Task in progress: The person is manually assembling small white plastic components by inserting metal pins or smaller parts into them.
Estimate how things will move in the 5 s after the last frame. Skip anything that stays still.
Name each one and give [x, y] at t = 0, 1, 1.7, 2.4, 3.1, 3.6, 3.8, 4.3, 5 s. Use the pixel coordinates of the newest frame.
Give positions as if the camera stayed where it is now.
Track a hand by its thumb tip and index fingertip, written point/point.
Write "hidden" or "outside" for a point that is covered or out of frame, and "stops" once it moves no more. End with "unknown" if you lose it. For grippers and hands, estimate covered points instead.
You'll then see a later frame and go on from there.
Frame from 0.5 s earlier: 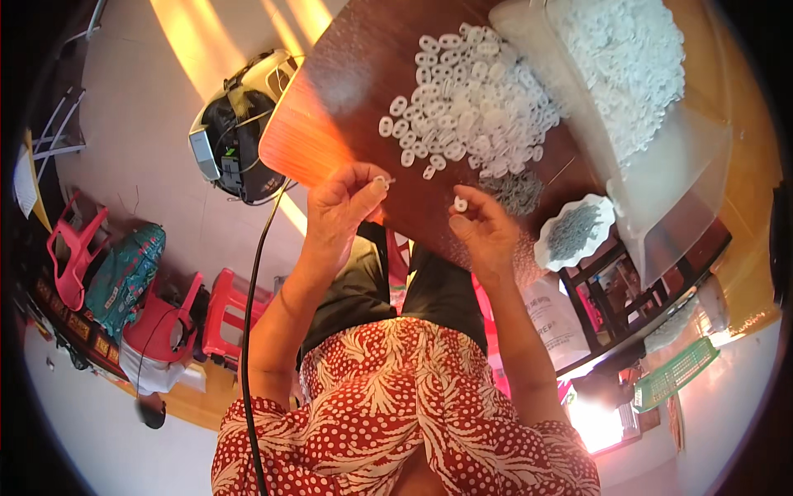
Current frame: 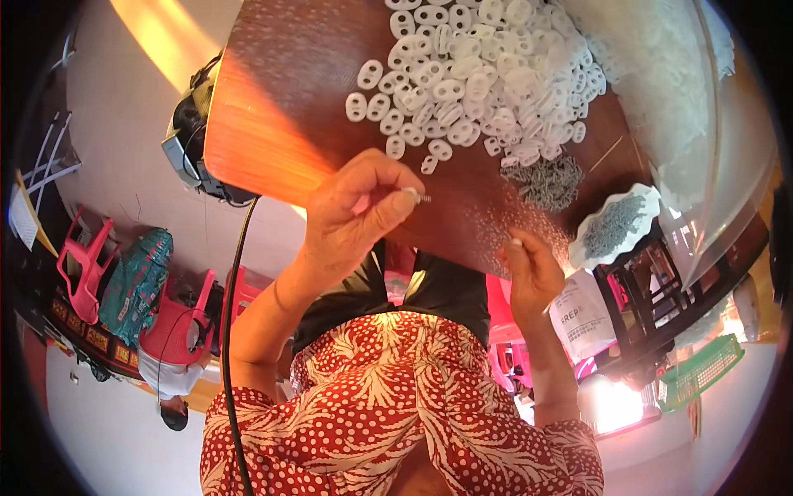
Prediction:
white plastic two-hole piece: [517, 243] [496, 240] [475, 306] [463, 333] [462, 330] [458, 332] [463, 331] [461, 334] [454, 374]
small metal pin: [424, 198] [433, 229] [458, 328] [444, 350] [450, 328] hidden hidden hidden hidden
left hand: [412, 197]/[412, 190] [427, 230]/[426, 225] [449, 333]/[457, 319] [434, 354]/[440, 343] [448, 335]/[452, 325] [452, 345]/[466, 334] [457, 341]/[475, 330] [451, 343]/[467, 329] [444, 378]/[458, 375]
right hand: [513, 246]/[511, 231] [492, 244]/[496, 222] [484, 313]/[481, 300] [471, 344]/[469, 325] [464, 337]/[468, 327] [469, 328]/[467, 325] [469, 329]/[469, 329] [457, 327]/[475, 336] [445, 364]/[468, 375]

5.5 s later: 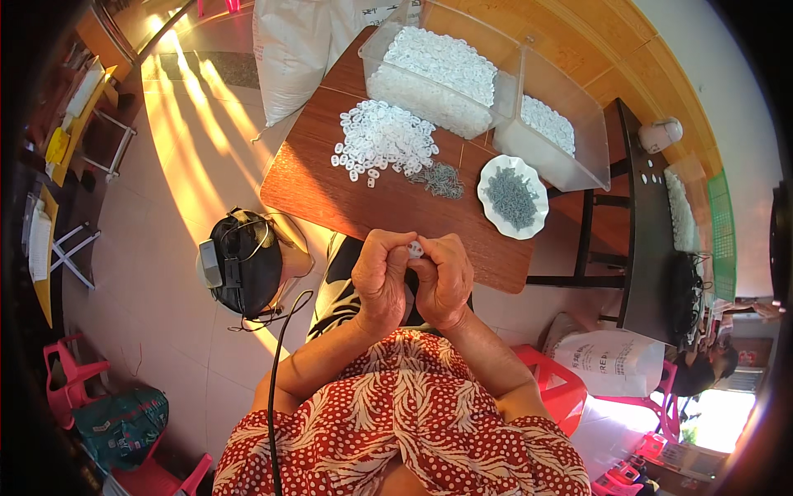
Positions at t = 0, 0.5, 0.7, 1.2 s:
white plastic two-hole piece: [415, 249] [411, 247] [410, 246] [414, 229]
left hand: [408, 247]/[413, 239] [402, 247]/[406, 235] [399, 248]/[403, 233] [402, 224]/[410, 219]
right hand: [410, 253]/[423, 240] [407, 251]/[416, 235] [406, 249]/[416, 235] [415, 232]/[421, 223]

